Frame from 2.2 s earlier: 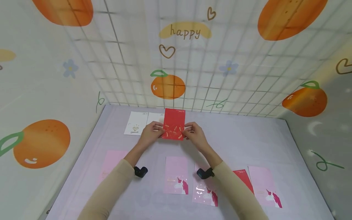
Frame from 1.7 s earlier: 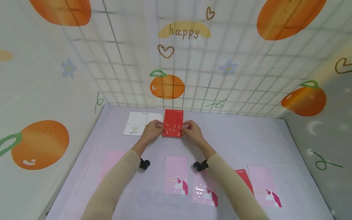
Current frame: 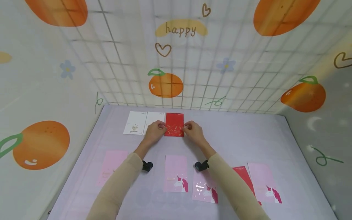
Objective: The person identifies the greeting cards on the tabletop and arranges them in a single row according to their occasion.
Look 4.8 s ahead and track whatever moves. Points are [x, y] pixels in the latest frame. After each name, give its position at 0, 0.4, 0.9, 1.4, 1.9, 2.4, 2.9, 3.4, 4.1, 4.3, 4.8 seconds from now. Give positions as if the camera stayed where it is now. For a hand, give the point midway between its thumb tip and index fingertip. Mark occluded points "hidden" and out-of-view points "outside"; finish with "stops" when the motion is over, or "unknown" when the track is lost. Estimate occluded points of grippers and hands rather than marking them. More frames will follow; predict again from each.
red greeting card: [246, 180] [246, 180] [246, 180] [246, 180] [246, 180] [246, 180] [246, 191] [246, 190] [245, 189] [244, 188] [240, 184]
left hand: [165, 127] [168, 129] [176, 137] [189, 147] [205, 157] [221, 166] [226, 172] [226, 174] [227, 175] [226, 173] [224, 166]
right hand: [183, 127] [187, 129] [197, 134] [214, 144] [229, 157] [241, 165] [241, 170] [241, 171] [241, 170] [241, 168] [242, 165]

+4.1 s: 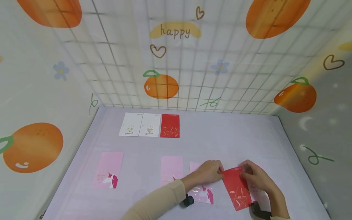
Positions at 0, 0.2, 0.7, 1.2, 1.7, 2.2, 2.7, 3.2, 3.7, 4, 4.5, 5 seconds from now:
red greeting card: [237, 188] [236, 187] [232, 182] [231, 174] [231, 166] [229, 163] [228, 161] [227, 160] [219, 150] [211, 147] [196, 142] [191, 130]
left hand: [222, 175] [221, 173] [220, 166] [220, 166] [220, 167] [218, 166] [217, 164] [216, 163] [208, 153] [199, 151] [186, 147] [181, 135]
right hand: [236, 170] [236, 168] [237, 165] [241, 160] [244, 156] [242, 156] [236, 162] [234, 162] [226, 154] [218, 151] [204, 145] [200, 133]

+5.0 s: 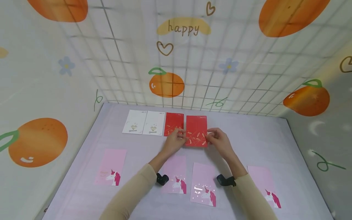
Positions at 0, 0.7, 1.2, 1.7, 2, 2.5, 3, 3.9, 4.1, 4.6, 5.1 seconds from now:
left hand: [186, 135] [184, 127] [185, 128] [184, 128] [184, 128] [185, 127] [182, 132] [170, 148] [168, 150] [164, 154] [164, 158]
right hand: [205, 133] [202, 126] [202, 127] [201, 127] [201, 127] [202, 127] [208, 132] [204, 147] [201, 148] [192, 152] [187, 156]

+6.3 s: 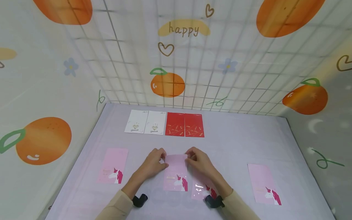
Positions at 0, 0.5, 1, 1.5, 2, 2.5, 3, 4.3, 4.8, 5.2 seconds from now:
pink unicorn card: [176, 172] [176, 172] [176, 172] [176, 167] [176, 164] [175, 163] [174, 156] [187, 151] [201, 149] [206, 150]
left hand: [166, 161] [166, 161] [166, 160] [168, 163] [166, 164] [165, 164] [164, 160] [175, 154] [190, 152] [194, 152]
right hand: [184, 157] [184, 156] [184, 155] [187, 152] [189, 151] [188, 150] [185, 156] [196, 156] [210, 156] [214, 156]

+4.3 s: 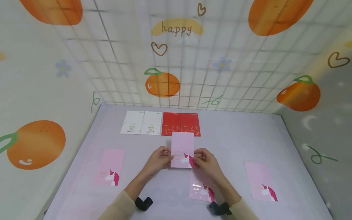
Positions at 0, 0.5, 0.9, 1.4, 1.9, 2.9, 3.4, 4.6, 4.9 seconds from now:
pink unicorn card: [183, 150] [198, 148] [202, 149] [206, 141] [211, 128] [211, 125] stops
left hand: [172, 154] [186, 152] [190, 152] [195, 144] [200, 131] [202, 129] [202, 129] [192, 140] [187, 145]
right hand: [192, 155] [207, 155] [211, 155] [216, 146] [220, 132] [219, 128] [219, 127] [219, 136] [218, 141]

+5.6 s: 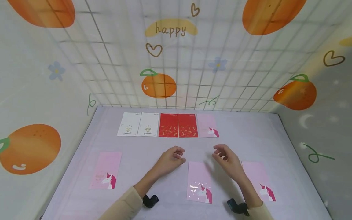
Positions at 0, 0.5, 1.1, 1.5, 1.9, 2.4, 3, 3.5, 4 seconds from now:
left hand: [184, 155] [187, 162] [189, 167] [188, 168] [188, 170] [188, 169] [191, 169] [191, 173] [190, 175]
right hand: [212, 151] [210, 160] [209, 167] [209, 166] [207, 167] [206, 167] [210, 163] stops

